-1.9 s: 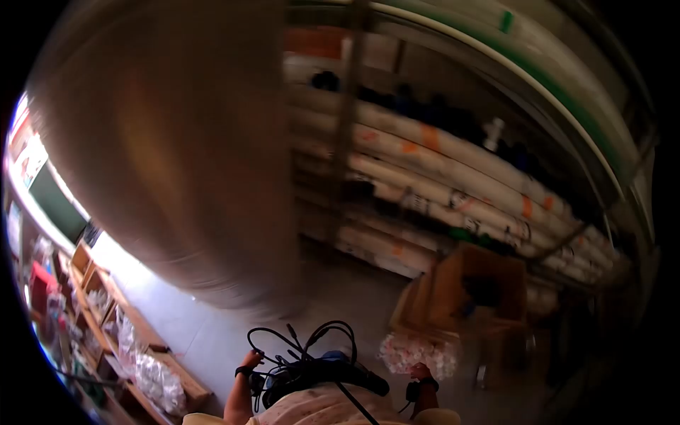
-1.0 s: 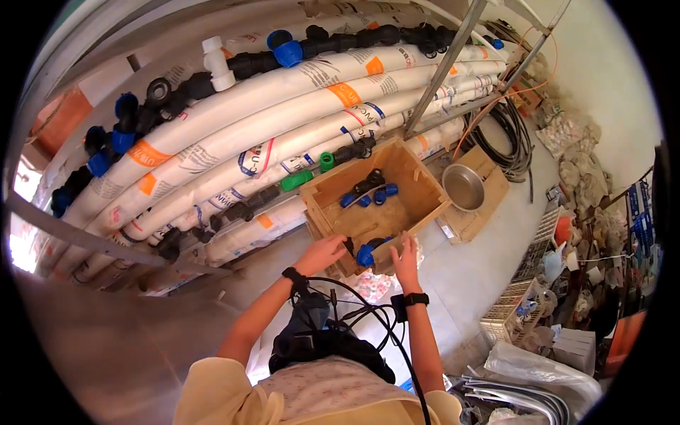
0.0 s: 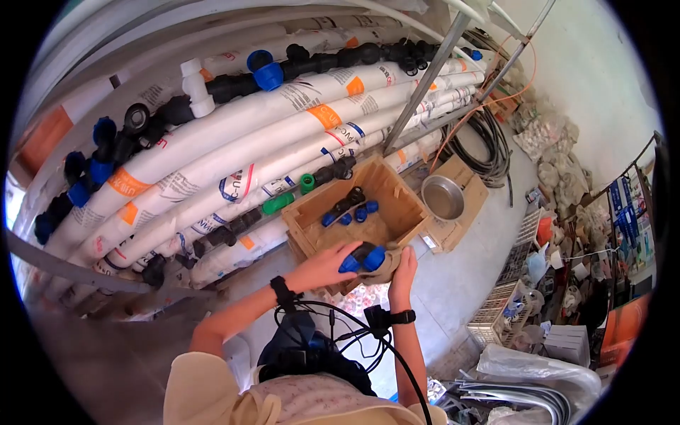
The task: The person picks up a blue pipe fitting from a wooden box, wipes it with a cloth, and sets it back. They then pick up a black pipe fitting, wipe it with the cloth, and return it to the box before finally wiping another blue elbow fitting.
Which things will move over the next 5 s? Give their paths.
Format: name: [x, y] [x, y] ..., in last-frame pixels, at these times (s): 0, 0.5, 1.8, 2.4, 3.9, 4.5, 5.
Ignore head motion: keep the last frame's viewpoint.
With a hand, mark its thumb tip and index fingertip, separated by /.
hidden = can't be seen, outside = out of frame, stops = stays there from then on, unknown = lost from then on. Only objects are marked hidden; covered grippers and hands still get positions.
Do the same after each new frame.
large blue and black elbow fitting: [362, 257] [323, 307] [183, 366] [230, 376] [165, 361] [162, 372] [235, 398]
beige cloth: [386, 265] [385, 278] [156, 335] [175, 365] [140, 333] [164, 336] [223, 372]
left hand: [356, 277]/[360, 242] [314, 329]/[302, 284] [178, 372]/[188, 333] [202, 361]/[215, 331] [151, 348]/[169, 333] [151, 374]/[161, 335] [232, 404]/[236, 375]
right hand: [406, 249]/[395, 250] [419, 307]/[392, 276] [166, 343]/[167, 323] [189, 390]/[155, 373] [136, 337]/[126, 321] [171, 362]/[162, 294] [214, 376]/[210, 357]

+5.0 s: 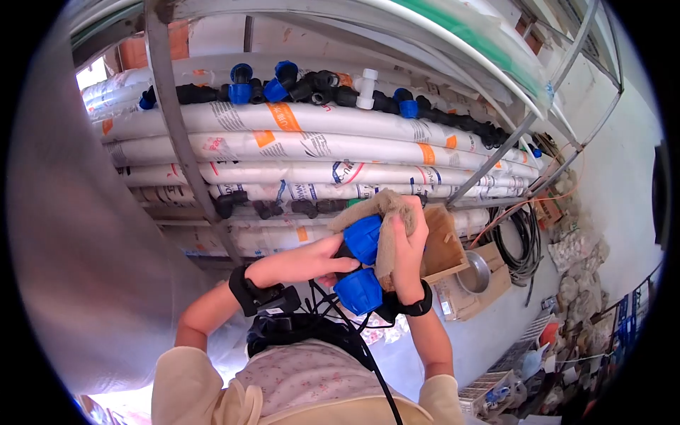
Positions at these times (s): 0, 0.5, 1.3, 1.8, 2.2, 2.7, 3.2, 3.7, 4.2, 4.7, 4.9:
large blue and black elbow fitting: [359, 263] [374, 270] [315, 207] [288, 202] [292, 215] [341, 263] [383, 253] [361, 235] [320, 215] [320, 267] [329, 268]
beige cloth: [385, 221] [429, 229] [359, 195] [360, 195] [319, 219] [378, 255] [433, 257] [396, 241] [367, 224] [363, 245] [366, 236]
left hand: [362, 262]/[363, 251] [368, 281]/[377, 253] [286, 218]/[295, 175] [276, 221]/[278, 177] [297, 236]/[298, 196] [337, 285]/[345, 242] [367, 282]/[356, 235] [354, 259]/[343, 221] [310, 238]/[315, 202] [318, 250]/[326, 246] [328, 262]/[350, 231]
right hand: [385, 215]/[389, 203] [460, 227]/[452, 209] [363, 189]/[364, 175] [380, 179]/[378, 172] [316, 233]/[317, 191] [370, 249]/[373, 227] [447, 252]/[445, 235] [403, 230]/[407, 213] [375, 215]/[379, 206] [367, 224]/[371, 225] [368, 222]/[373, 222]

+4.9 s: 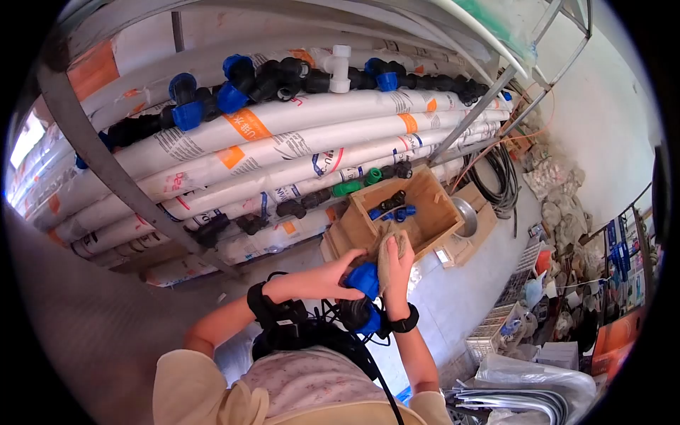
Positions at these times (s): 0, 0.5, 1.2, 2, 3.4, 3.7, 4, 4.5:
large blue and black elbow fitting: [361, 297] [379, 253] [418, 278] [382, 233] [408, 213] [369, 225] [342, 266] [309, 283]
beige cloth: [387, 251] [414, 265] [433, 288] [481, 310] [487, 312] [488, 293] [486, 286] [483, 314]
left hand: [362, 296]/[371, 253] [370, 264]/[370, 216] [415, 292]/[419, 249] [380, 237]/[370, 204] [409, 215]/[403, 194] [370, 225]/[357, 207] [346, 263]/[323, 254] [313, 283]/[291, 270]
right hand: [387, 238]/[388, 231] [436, 261]/[422, 247] [432, 269]/[431, 267] [494, 295]/[491, 297] [500, 299]/[500, 299] [497, 281]/[496, 282] [494, 274]/[494, 275] [493, 303]/[492, 303]

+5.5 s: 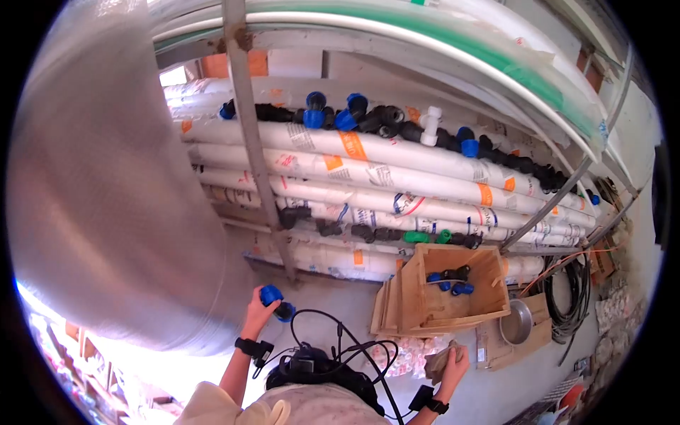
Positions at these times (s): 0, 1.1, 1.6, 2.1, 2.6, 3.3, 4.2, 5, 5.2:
large blue and black elbow fitting: [277, 303] [296, 284] [310, 270] [345, 276] [399, 288] [421, 305] [420, 264] [422, 246] [424, 246]
beige cloth: [439, 363] [448, 368] [430, 347] [441, 367] [474, 402] [471, 407] [477, 383] [474, 379] [471, 378]
left hand: [279, 303]/[263, 287] [298, 280]/[286, 267] [314, 264]/[306, 249] [353, 274]/[350, 255] [412, 293]/[416, 268] [436, 306]/[439, 297] [426, 269]/[444, 263] [438, 251]/[447, 236] [437, 254]/[448, 240]
right hand: [454, 348]/[456, 349] [464, 356]/[464, 356] [444, 335]/[447, 337] [456, 358]/[460, 360] [487, 395]/[490, 395] [485, 402]/[486, 405] [491, 377]/[492, 380] [490, 374]/[491, 378] [487, 373]/[487, 377]

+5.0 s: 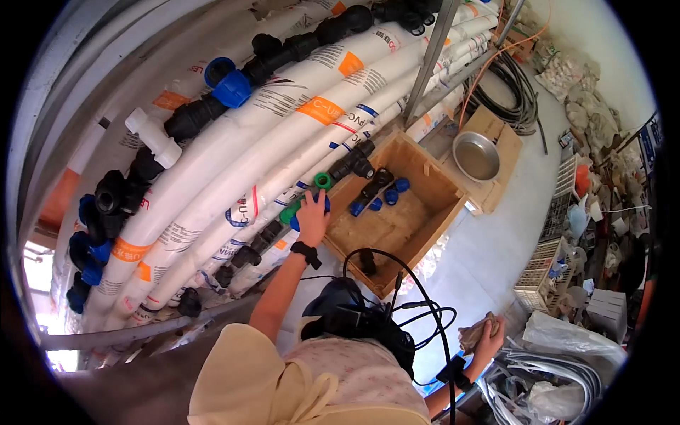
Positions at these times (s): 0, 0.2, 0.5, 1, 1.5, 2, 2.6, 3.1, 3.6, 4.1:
left hand: [327, 215]/[323, 191] [329, 221]/[327, 197] [321, 219]/[328, 198] [325, 218]/[330, 192] [327, 224]/[329, 199] [329, 226]/[331, 203] [384, 220]/[394, 213] [372, 242]/[369, 241] [365, 254]/[361, 254] [370, 254]/[370, 251]
right hand: [490, 321]/[494, 319] [486, 322]/[490, 320] [487, 318]/[491, 315] [487, 319]/[490, 317] [488, 321]/[491, 318] [490, 320]/[493, 317] [491, 318]/[496, 316] [486, 330]/[491, 329] [478, 334]/[482, 337] [476, 327]/[478, 330]

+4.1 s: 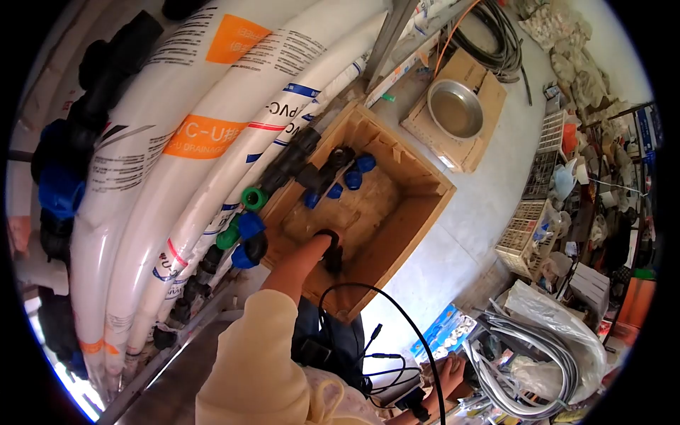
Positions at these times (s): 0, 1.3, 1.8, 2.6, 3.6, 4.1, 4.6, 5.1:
black straight pipe fitting: [333, 259] outside hidden hidden outside hidden outside hidden
left hand: [334, 246]/[335, 240] outside outside outside outside outside outside outside
right hand: [451, 358]/[454, 357] outside outside unknown

